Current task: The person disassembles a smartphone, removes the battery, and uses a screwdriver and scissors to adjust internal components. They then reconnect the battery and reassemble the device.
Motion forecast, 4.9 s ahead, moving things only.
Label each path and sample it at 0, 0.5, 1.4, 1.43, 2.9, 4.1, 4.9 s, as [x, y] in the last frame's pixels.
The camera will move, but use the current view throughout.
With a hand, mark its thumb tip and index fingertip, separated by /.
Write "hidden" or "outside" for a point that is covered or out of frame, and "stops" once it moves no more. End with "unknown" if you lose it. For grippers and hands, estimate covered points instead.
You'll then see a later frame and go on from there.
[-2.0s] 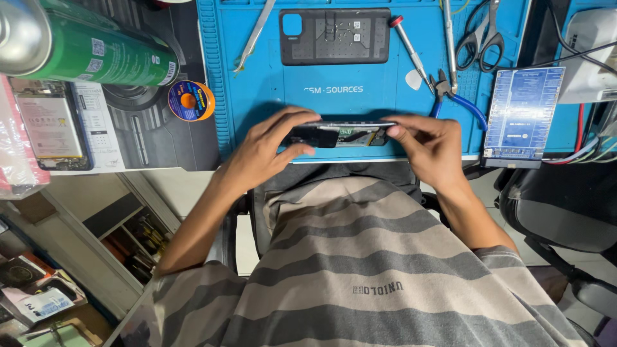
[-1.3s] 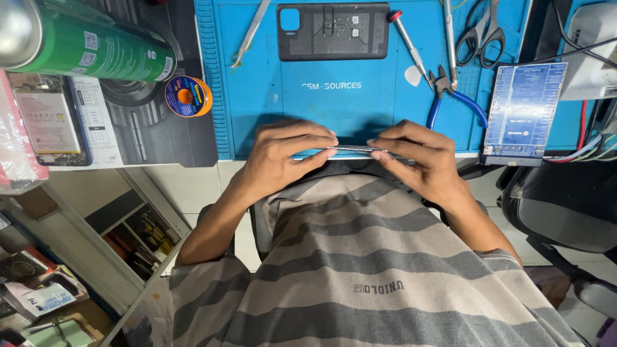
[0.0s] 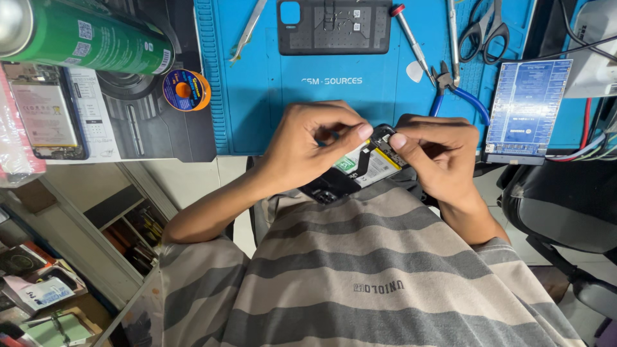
smartphone with exposed battery: [355, 169] [364, 184] [375, 170] [376, 170] [375, 169] [368, 181] [383, 200]
left hand: [368, 133]/[368, 132] [375, 144]/[377, 140] [368, 131]/[374, 117] [369, 132]/[374, 118] [370, 135]/[374, 112] [382, 145]/[379, 133] [385, 178]/[401, 112]
right hand: [396, 136]/[394, 137] [401, 137]/[399, 144] [424, 132]/[416, 131] [424, 132]/[416, 131] [412, 122]/[420, 109] [390, 140]/[383, 110] [423, 132]/[409, 107]

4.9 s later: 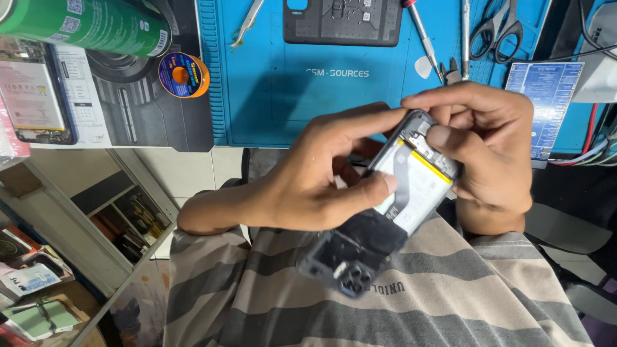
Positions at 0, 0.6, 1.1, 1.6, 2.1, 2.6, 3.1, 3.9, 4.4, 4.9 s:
smartphone with exposed battery: [388, 202] [396, 241] [406, 144] [386, 86] [382, 89] [381, 90] [373, 85] [377, 98] [373, 112] [368, 123]
left hand: [392, 180]/[411, 111] [392, 223]/[416, 140] [391, 177]/[422, 102] [410, 133]/[358, 49] [414, 136]/[353, 48] [395, 130]/[354, 41] [394, 134]/[344, 43] [372, 136]/[366, 38] [358, 140]/[382, 65] [350, 127]/[382, 78]
right hand: [431, 133]/[417, 107] [443, 153]/[421, 128] [458, 114]/[471, 95] [429, 108]/[447, 73] [428, 107]/[448, 74] [426, 87]/[449, 42] [417, 94]/[441, 24] [441, 99]/[443, 66] [438, 127]/[433, 99] [425, 141]/[414, 113]

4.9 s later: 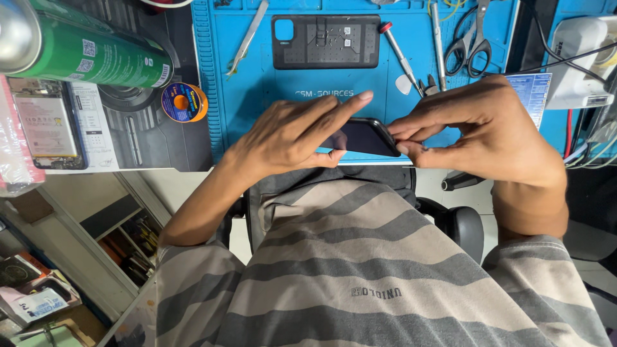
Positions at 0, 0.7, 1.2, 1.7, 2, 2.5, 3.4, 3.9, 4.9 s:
smartphone with exposed battery: [355, 137] [355, 147] [359, 145] [374, 143] [370, 128] [362, 118] [350, 126] [338, 134] [333, 134]
black plastic phone midframe: hidden hidden hidden hidden hidden hidden [364, 84] [408, 65] [379, 80]
left hand: [340, 141]/[364, 97] [340, 144]/[370, 110] [336, 133]/[369, 107] [352, 137]/[394, 115] [357, 124]/[404, 106] [348, 125]/[369, 111] [347, 138]/[365, 128] [341, 149]/[352, 142] [321, 159]/[342, 149]
right hand: [407, 151]/[395, 126] [404, 163]/[398, 134] [402, 163]/[392, 126] [411, 153]/[413, 133] [414, 146]/[410, 119] [408, 126]/[397, 113] [413, 109]/[409, 103] [460, 92]/[468, 87] [456, 122]/[463, 121]

